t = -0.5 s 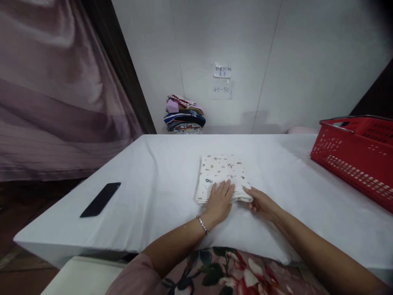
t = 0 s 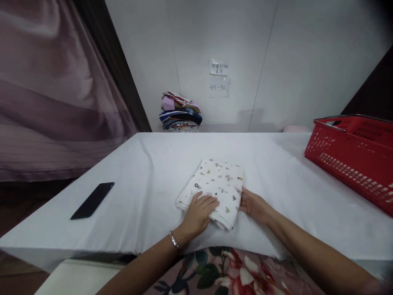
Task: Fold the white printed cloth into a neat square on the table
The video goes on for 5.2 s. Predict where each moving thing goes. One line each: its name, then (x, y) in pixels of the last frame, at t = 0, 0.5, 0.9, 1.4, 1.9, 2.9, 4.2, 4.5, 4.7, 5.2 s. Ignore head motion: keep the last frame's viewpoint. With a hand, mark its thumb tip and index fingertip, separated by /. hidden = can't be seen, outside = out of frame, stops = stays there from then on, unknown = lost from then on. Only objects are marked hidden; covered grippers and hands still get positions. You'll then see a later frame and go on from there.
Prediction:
white printed cloth: (214, 191) (215, 191) (232, 195) (232, 197) (232, 196) (229, 194) (217, 169) stops
left hand: (208, 214)/(220, 204) (196, 209)/(209, 208) (196, 205)/(211, 204) (199, 176)/(192, 174) (199, 177)/(197, 172) (204, 176)/(206, 174) (200, 187)/(203, 183) (205, 187)/(203, 183) (204, 182)/(203, 183) (203, 180)/(204, 184)
right hand: (241, 187)/(232, 192) (243, 170)/(244, 166) (266, 196)/(267, 185) (247, 169)/(251, 165) (241, 164)/(243, 159) (246, 161)/(244, 146) (248, 180)/(240, 175) (250, 185)/(241, 178) (244, 178)/(239, 174) (240, 178)/(236, 179)

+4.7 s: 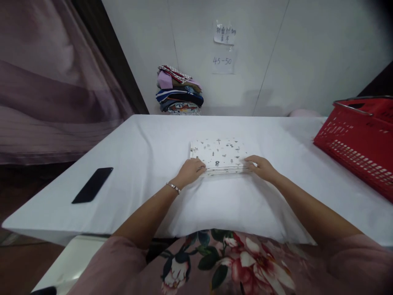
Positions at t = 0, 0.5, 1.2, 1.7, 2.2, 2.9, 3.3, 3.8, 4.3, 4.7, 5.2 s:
left hand: (206, 169)/(205, 170) (205, 167)/(206, 170) (199, 172)/(202, 174) (201, 172)/(202, 172) (197, 172)/(201, 172) (195, 175)/(197, 177) (197, 171)/(198, 174) (189, 158)/(190, 158) (198, 143)/(195, 146) (195, 141)/(194, 145) (197, 148)/(192, 154)
right hand: (249, 165)/(243, 161) (244, 165)/(240, 166) (244, 168)/(240, 167) (247, 170)/(242, 167) (248, 171)/(243, 168) (248, 173)/(244, 170) (239, 161)/(236, 160) (200, 179)/(196, 167) (201, 178)/(194, 171) unknown

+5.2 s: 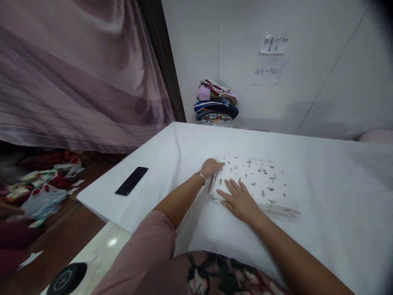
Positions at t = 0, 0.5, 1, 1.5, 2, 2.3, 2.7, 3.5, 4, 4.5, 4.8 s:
left hand: (224, 164)/(218, 169) (225, 167)/(219, 168) (220, 166)/(216, 167) (225, 174)/(219, 171) (225, 164)/(217, 163) (225, 158)/(221, 160) (223, 156)/(219, 159) (233, 173)/(234, 167) (236, 174)/(235, 166) (233, 179)/(233, 175) (226, 205)/(230, 190)

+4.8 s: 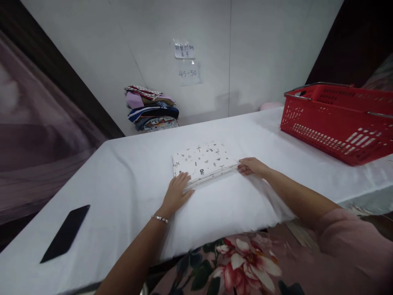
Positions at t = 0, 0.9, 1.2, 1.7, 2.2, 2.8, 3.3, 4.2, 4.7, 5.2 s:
white printed cloth: (204, 161) (203, 161) (202, 161) (201, 159) (201, 158) (230, 178) (224, 182) (224, 182) (224, 183) (225, 185)
left hand: (192, 190)/(191, 178) (192, 185)/(197, 169) (193, 185)/(197, 170) (198, 181)/(196, 169) (185, 181)/(187, 167) (184, 168)/(182, 153) (193, 173)/(192, 168) (210, 159)/(209, 160) (214, 159)/(211, 157) (211, 158)/(210, 162)
right hand: (238, 161)/(239, 163) (230, 151)/(228, 145) (228, 148)/(225, 150) (230, 157)/(223, 144) (227, 152)/(224, 148) (240, 124)/(236, 122) (226, 145)/(226, 144) (231, 147)/(228, 143) (230, 146)/(227, 141) (229, 154)/(228, 148)

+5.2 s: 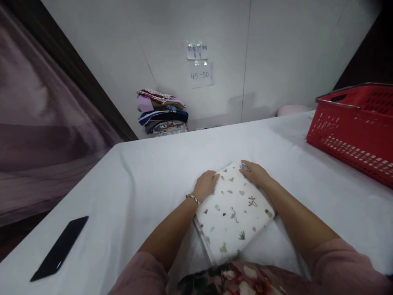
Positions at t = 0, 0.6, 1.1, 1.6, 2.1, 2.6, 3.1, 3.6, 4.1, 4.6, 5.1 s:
white printed cloth: (233, 211) (231, 212) (232, 210) (235, 208) (211, 209) (204, 214) stops
left hand: (218, 175)/(217, 178) (221, 196)/(218, 183) (193, 193)/(194, 185) (202, 207)/(193, 194) (177, 188)/(170, 183) (173, 185)/(176, 187) (172, 186)/(176, 187) (173, 186)/(176, 186) (172, 184)/(177, 182) stops
right hand: (241, 170)/(240, 162) (234, 189)/(231, 176) (250, 183)/(247, 172) (260, 186)/(262, 178) (242, 203)/(244, 192) (182, 182)/(179, 182) (178, 180)/(178, 182) (177, 181)/(176, 182) (174, 185)/(174, 183) (173, 183)/(173, 178) (175, 181)/(175, 177)

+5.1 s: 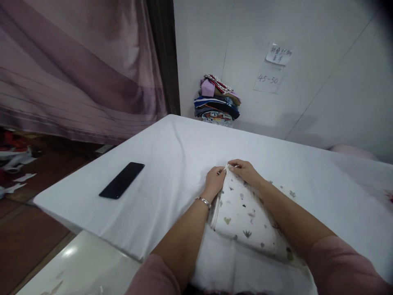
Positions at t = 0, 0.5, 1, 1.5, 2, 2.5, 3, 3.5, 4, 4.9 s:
left hand: (225, 171)/(227, 169) (225, 171)/(228, 169) (225, 168)/(227, 175) (225, 169)/(229, 169) (229, 175)/(225, 174) (230, 189)/(223, 176) (221, 203)/(222, 198) (229, 184)/(223, 186) (226, 180)/(221, 183) (225, 179)/(223, 184)
right hand: (230, 168)/(228, 165) (230, 170)/(229, 166) (234, 175)/(232, 172) (231, 169)/(229, 166) (228, 170)/(224, 166) (227, 170)/(224, 166) (226, 171)/(224, 168) (227, 170)/(225, 168) (227, 168)/(228, 172) (243, 182)/(241, 172)

